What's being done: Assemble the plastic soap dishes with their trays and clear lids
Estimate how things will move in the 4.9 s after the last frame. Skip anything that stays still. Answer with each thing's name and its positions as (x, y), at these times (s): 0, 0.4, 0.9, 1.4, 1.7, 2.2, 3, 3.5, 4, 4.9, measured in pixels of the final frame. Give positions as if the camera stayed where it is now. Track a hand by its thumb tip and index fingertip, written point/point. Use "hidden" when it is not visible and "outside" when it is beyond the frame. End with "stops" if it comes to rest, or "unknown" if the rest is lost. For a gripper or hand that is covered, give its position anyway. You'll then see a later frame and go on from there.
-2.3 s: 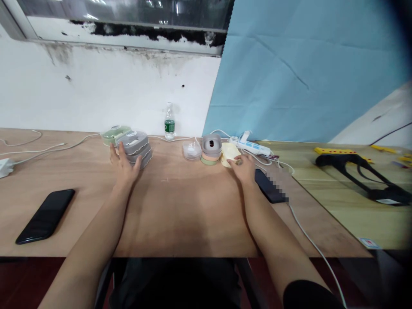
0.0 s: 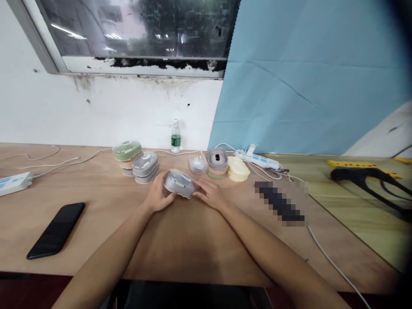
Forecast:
gray soap dish body: (180, 185) (179, 189) (181, 191) (182, 191) (181, 189) (181, 183) (194, 162) (229, 152) (220, 158) (217, 156)
clear soap dish lid: (182, 179) (188, 176) (193, 164) (197, 162) stops
cream soap dish tray: hidden hidden hidden hidden hidden (177, 193) (182, 191) (185, 188) stops
left hand: (174, 193)/(169, 171) (174, 194)/(172, 173) (175, 194)/(174, 175) (175, 195)/(174, 176) (175, 194)/(173, 175) (173, 192)/(170, 172) (176, 194)/(177, 181) (176, 191)/(179, 188) stops
right hand: (194, 194)/(191, 181) (200, 184)/(195, 178) (202, 170)/(198, 172) (206, 167)/(203, 170) (199, 174)/(197, 175) (186, 190)/(185, 180) (198, 177)/(202, 169) (224, 166)/(235, 159) (219, 165)/(233, 158) (221, 165)/(226, 161)

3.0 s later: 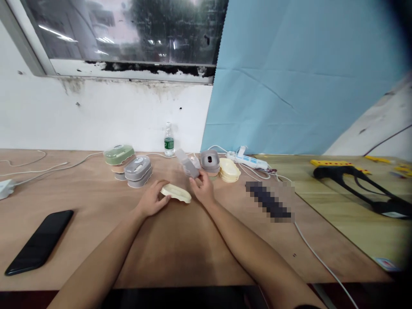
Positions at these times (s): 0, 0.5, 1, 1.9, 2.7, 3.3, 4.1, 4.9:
gray soap dish body: (187, 164) (220, 153) (212, 160) stops
cream soap dish tray: (176, 193) (179, 190) (179, 191) (179, 190) (179, 189) (179, 190) (230, 158) (231, 166)
left hand: (170, 196)/(171, 183) (170, 193)/(173, 191) (169, 192)/(172, 191) (169, 193)/(172, 193) (170, 192)/(172, 191) (170, 192)/(172, 191) (162, 185)/(159, 173) (144, 176)/(133, 166)
right hand: (191, 179)/(195, 171) (216, 167)/(226, 160) (212, 167)/(225, 159) (213, 167)/(218, 162) (207, 165)/(226, 155) (208, 167)/(228, 158) (236, 170)/(234, 169) (237, 167)/(234, 177)

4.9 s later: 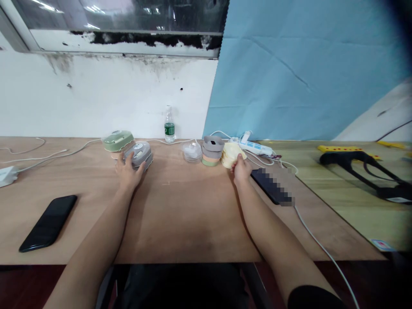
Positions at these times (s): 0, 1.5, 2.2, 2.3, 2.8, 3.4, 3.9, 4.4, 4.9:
gray soap dish body: (138, 155) (176, 180) (170, 178) (170, 178) (171, 178) (172, 179) (173, 179) (177, 177) (183, 170)
clear soap dish lid: (138, 149) (184, 166) (195, 168) (197, 170) (194, 166) (193, 151) stops
left hand: (145, 163)/(132, 153) (175, 187)/(169, 162) (169, 180)/(165, 167) (169, 180)/(165, 168) (170, 180)/(167, 168) (172, 182)/(168, 170) (172, 182)/(168, 170) (176, 192)/(170, 165) (176, 195)/(168, 162)
right hand: (240, 153)/(236, 162) (197, 171)/(190, 172) (200, 169)/(199, 167) (204, 168)/(202, 167) (202, 167)/(199, 165) (204, 148)/(197, 152) (194, 174)/(195, 167) (188, 178)/(188, 173) (199, 166)/(198, 175)

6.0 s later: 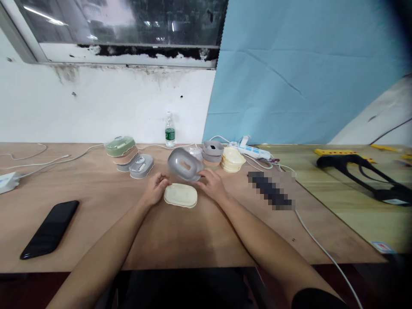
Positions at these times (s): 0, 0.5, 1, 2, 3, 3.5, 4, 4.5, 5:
gray soap dish body: (184, 164) (228, 136) (214, 145) stops
cream soap dish tray: (180, 196) (182, 196) (181, 196) (179, 180) (256, 147) (236, 154) stops
gray soap dish body: (141, 167) (141, 167) (141, 167) (141, 167) (141, 167) (143, 166) (164, 173) (177, 182) (180, 186)
clear soap dish lid: (141, 162) (141, 162) (141, 162) (141, 162) (141, 162) (143, 160) (164, 168) (178, 177) (180, 180)
left hand: (168, 178)/(171, 178) (178, 188)/(177, 184) (180, 193)/(178, 185) (180, 191)/(176, 175) (158, 171)/(154, 165) (152, 173)/(143, 163) (166, 179)/(165, 172) (181, 199)/(180, 178) (181, 201)/(176, 170)
right hand: (195, 181)/(196, 174) (226, 151)/(229, 148) (213, 146)/(216, 144) (199, 185)/(195, 174) (252, 157)/(249, 163) (242, 156)/(239, 163) (247, 157)/(240, 165) (189, 196)/(188, 176) (189, 193)/(186, 178)

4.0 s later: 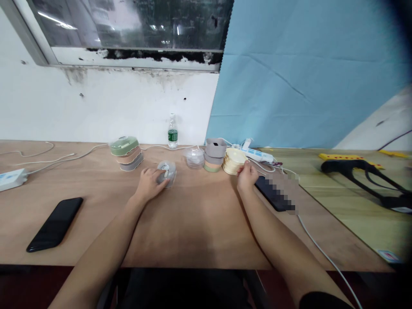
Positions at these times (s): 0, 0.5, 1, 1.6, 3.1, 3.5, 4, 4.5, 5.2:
gray soap dish body: (165, 173) (178, 183) (181, 186) (174, 181) (168, 177) (173, 180) (180, 175) (177, 175) (197, 154)
clear soap dish lid: (165, 168) (179, 178) (181, 180) (197, 170) (191, 153) (194, 153) stops
left hand: (168, 180)/(167, 172) (182, 200)/(182, 178) (182, 201)/(177, 170) (177, 193)/(173, 181) (174, 187)/(168, 177) (177, 194)/(174, 178) (179, 199)/(172, 167) (174, 182)/(164, 162) (162, 173)/(167, 171)
right hand: (248, 159)/(241, 167) (190, 196)/(190, 177) (190, 194)/(187, 179) (207, 175)/(208, 175) (188, 151)/(195, 150) (180, 188)/(180, 174) (189, 179)/(188, 174) (192, 188)/(185, 183) (211, 164)/(206, 163)

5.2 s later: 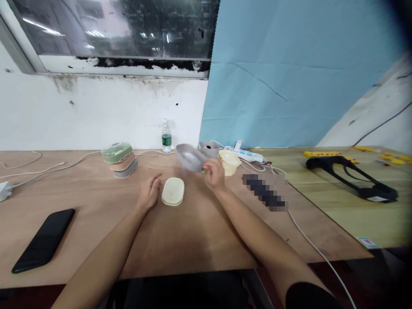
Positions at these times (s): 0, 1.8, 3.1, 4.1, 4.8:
gray soap dish body: (191, 158) (209, 145) stops
cream soap dish tray: (173, 191) (173, 191) (251, 151) (244, 156) (233, 159)
left hand: (158, 179)/(163, 177) (169, 188)/(169, 181) (170, 189)/(170, 182) stops
right hand: (205, 167)/(201, 167) (173, 214)/(172, 203) (246, 163)/(250, 163) (248, 162)/(246, 164) (239, 166)/(239, 162)

